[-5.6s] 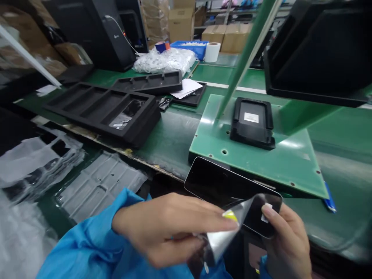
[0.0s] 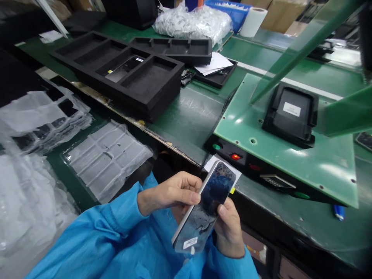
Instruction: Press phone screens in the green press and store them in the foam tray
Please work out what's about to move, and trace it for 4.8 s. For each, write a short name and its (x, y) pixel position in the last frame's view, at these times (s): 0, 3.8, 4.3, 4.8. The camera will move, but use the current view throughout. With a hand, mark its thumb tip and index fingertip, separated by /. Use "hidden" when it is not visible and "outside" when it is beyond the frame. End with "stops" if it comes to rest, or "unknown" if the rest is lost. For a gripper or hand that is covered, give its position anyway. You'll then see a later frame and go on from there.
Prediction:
phone with black screen and white label: (205, 208) (148, 69) (146, 76) (146, 76)
left hand: (203, 199)/(195, 201) (160, 105)/(157, 97) (147, 103)/(144, 99) (266, 158)/(258, 146)

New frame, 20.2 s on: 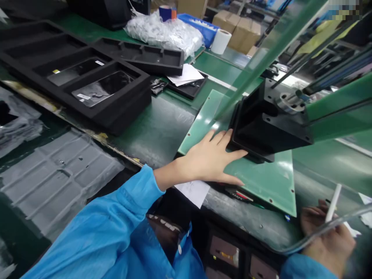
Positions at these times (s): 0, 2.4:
left hand: (242, 185)/(246, 150) (107, 191)/(115, 185)
right hand: (324, 217)/(330, 209) (260, 129)/(252, 129)

